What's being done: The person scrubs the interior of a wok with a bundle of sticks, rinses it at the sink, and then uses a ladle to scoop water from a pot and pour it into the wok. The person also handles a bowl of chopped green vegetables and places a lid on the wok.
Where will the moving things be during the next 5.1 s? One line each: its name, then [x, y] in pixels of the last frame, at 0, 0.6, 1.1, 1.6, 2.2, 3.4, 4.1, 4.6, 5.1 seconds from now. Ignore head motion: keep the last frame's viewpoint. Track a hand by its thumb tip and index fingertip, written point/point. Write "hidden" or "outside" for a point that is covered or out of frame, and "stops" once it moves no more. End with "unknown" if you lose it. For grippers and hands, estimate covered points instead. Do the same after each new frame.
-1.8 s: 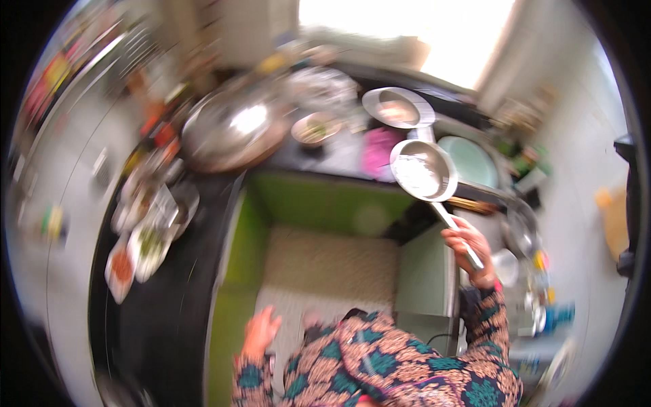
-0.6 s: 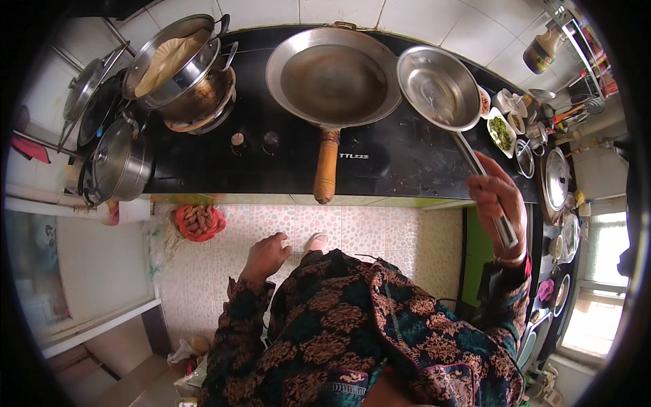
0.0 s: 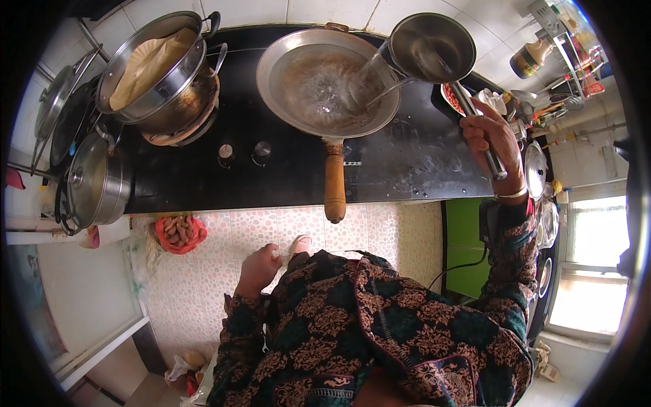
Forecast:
steel water ladle with long handle: [432, 51] [432, 39] [473, 140] [524, 263] [544, 273] [548, 330] [528, 341] [524, 338] [553, 306]
left hand: [281, 259]/[275, 250] [288, 250]/[281, 238] [309, 242]/[304, 231] [378, 249]/[375, 239] [428, 252]/[424, 243] [458, 239]/[457, 235] [452, 240]/[451, 233] [426, 241]/[423, 232] [426, 238]/[423, 231]
right hand: [472, 117]/[465, 96] [468, 100]/[461, 93] [488, 219]/[478, 199] [486, 305]/[488, 291] [499, 309]/[499, 305] [502, 346]/[501, 345] [477, 359]/[474, 364] [478, 356]/[479, 364] [502, 330]/[505, 338]

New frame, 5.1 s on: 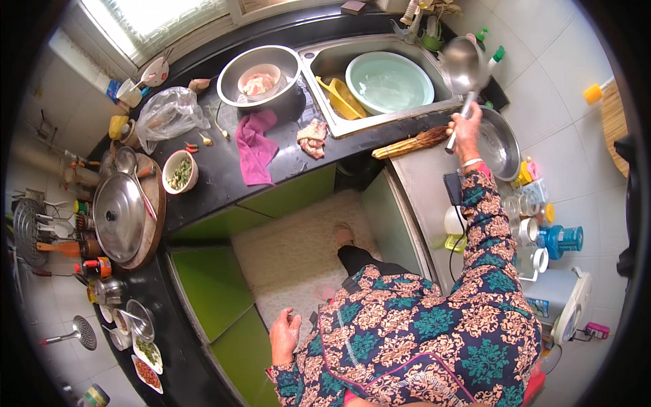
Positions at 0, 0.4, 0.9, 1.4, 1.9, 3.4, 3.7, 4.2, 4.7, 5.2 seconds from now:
steel water ladle with long handle: [464, 66] [403, 77] [379, 84] [426, 60] [490, 113] [407, 146] stops
pink-rimmed bowl of chopped green vegetables: [180, 172] [180, 172] [180, 172] [180, 172] [180, 172] [180, 172] [135, 212] [128, 206] [129, 207] [132, 212]
left hand: [299, 318]/[290, 311] [290, 293]/[281, 288] [268, 277]/[261, 271] [260, 253]/[258, 244] [267, 258]/[266, 248] [194, 251]/[191, 247] [162, 229]/[170, 226] [164, 233]/[162, 223] [155, 234]/[149, 221] [154, 235]/[146, 223]
right hand: [452, 114]/[466, 103] [404, 109]/[410, 106] [398, 118]/[398, 121] [436, 122]/[434, 128] [498, 166]/[499, 172] [430, 114]/[436, 100] [303, 131]/[294, 120] [215, 182]/[213, 178] [161, 199]/[165, 204] [159, 197]/[164, 202]

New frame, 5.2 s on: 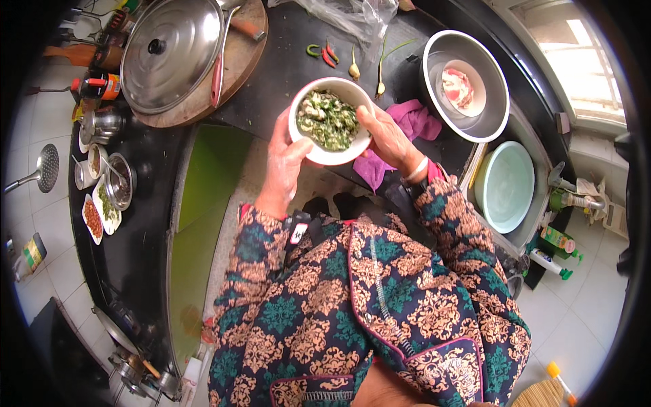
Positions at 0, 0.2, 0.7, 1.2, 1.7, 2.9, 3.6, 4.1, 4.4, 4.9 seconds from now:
pink-rimmed bowl of chopped green vegetables: [332, 121] [326, 117] [311, 117] [299, 141] [315, 147] [182, 276] [101, 253] [106, 240] [134, 192] [243, 61]
left hand: [311, 146]/[300, 106] [308, 140]/[299, 105] [288, 138]/[288, 112] [278, 169]/[263, 137] [288, 170]/[283, 140] [199, 286]/[188, 273] [119, 257]/[111, 246] [117, 243]/[117, 222] [119, 244]/[126, 221] [135, 250]/[138, 234]
right hand: [361, 112]/[344, 101] [355, 108]/[337, 102] [377, 120]/[343, 100] [334, 142]/[315, 121] [363, 146]/[363, 129] [182, 188]/[182, 187] [115, 225]/[115, 217] [130, 224]/[124, 206] [175, 185]/[174, 154] [276, 61]/[282, 53]

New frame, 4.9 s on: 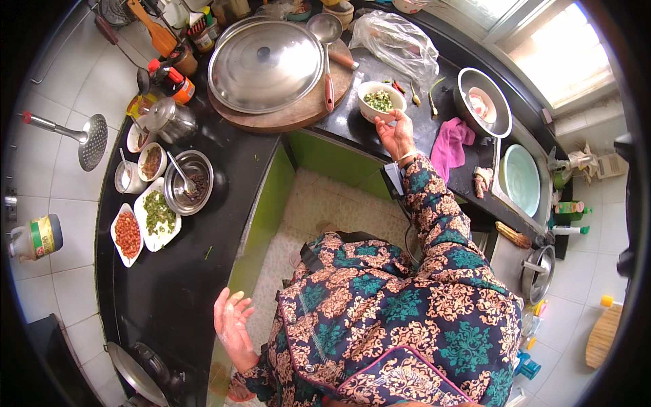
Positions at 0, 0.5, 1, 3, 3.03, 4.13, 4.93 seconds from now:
pink-rimmed bowl of chopped green vegetables: [381, 102] [393, 90] [407, 66] [264, 125] [264, 125] [264, 125] hidden
large steel wok lid with black knob: [265, 65] [265, 65] [265, 65] [268, 94] [268, 91] [83, 359] [84, 376]
left hand: [228, 305]/[226, 289] [237, 323]/[232, 307] [234, 343]/[231, 328] [211, 373]/[213, 366] [212, 372]/[215, 365] outside outside
right hand: [391, 110]/[384, 110] [397, 98]/[391, 94] [401, 81]/[394, 62] [269, 87]/[275, 70] [273, 87]/[280, 74] [68, 339]/[61, 328] [74, 361]/[71, 359]

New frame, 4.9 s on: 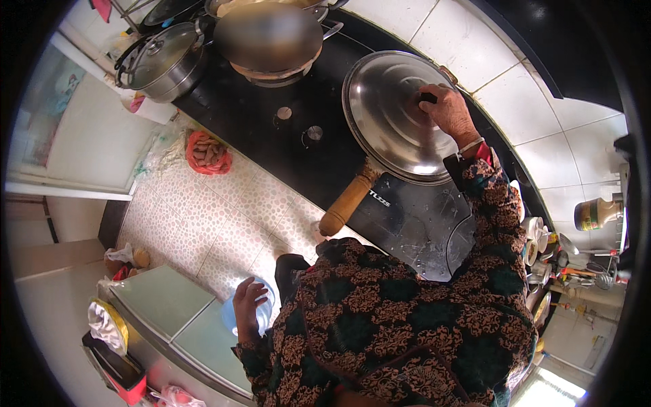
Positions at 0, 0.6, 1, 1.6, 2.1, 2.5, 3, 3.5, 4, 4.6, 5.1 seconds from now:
large steel wok lid with black knob: [405, 116] [433, 112] stops
round stove control knob: [313, 134] [313, 134] [330, 136] [340, 137] [343, 136] [337, 136] [332, 133] stops
left hand: [252, 285]/[253, 278] [195, 235]/[199, 231] [193, 238]/[198, 239] [207, 249]/[212, 249] [206, 248]/[212, 246] [192, 241]/[195, 235] [181, 273]/[184, 275] [202, 292]/[206, 295] [227, 317]/[232, 317] [157, 318]/[161, 322] [146, 314]/[154, 319]
right hand: [424, 104]/[421, 92] [334, 146]/[336, 123] [333, 141]/[349, 125] [340, 142]/[352, 130] [344, 143]/[354, 128] [340, 144]/[353, 126] [253, 149]/[249, 142] [228, 172]/[228, 171] [199, 177]/[200, 175] [150, 195]/[154, 192] [114, 192]/[116, 189]

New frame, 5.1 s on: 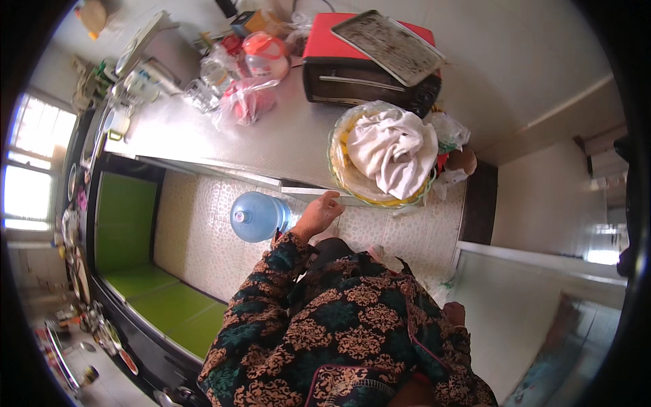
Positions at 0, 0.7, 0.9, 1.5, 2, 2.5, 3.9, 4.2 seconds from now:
left hand: [340, 207]/[335, 195] [293, 187]/[293, 178] [296, 186]/[297, 180] [297, 187]/[300, 177] [299, 189]/[300, 178] [300, 189]/[302, 177] [252, 302]/[251, 302] [257, 314]/[256, 315]
right hand: [443, 304]/[443, 305] [433, 226]/[433, 224] [430, 218]/[430, 216] [412, 194]/[413, 195] [404, 186]/[408, 188] [408, 187]/[412, 191] [371, 221]/[376, 220] [359, 229]/[361, 224]

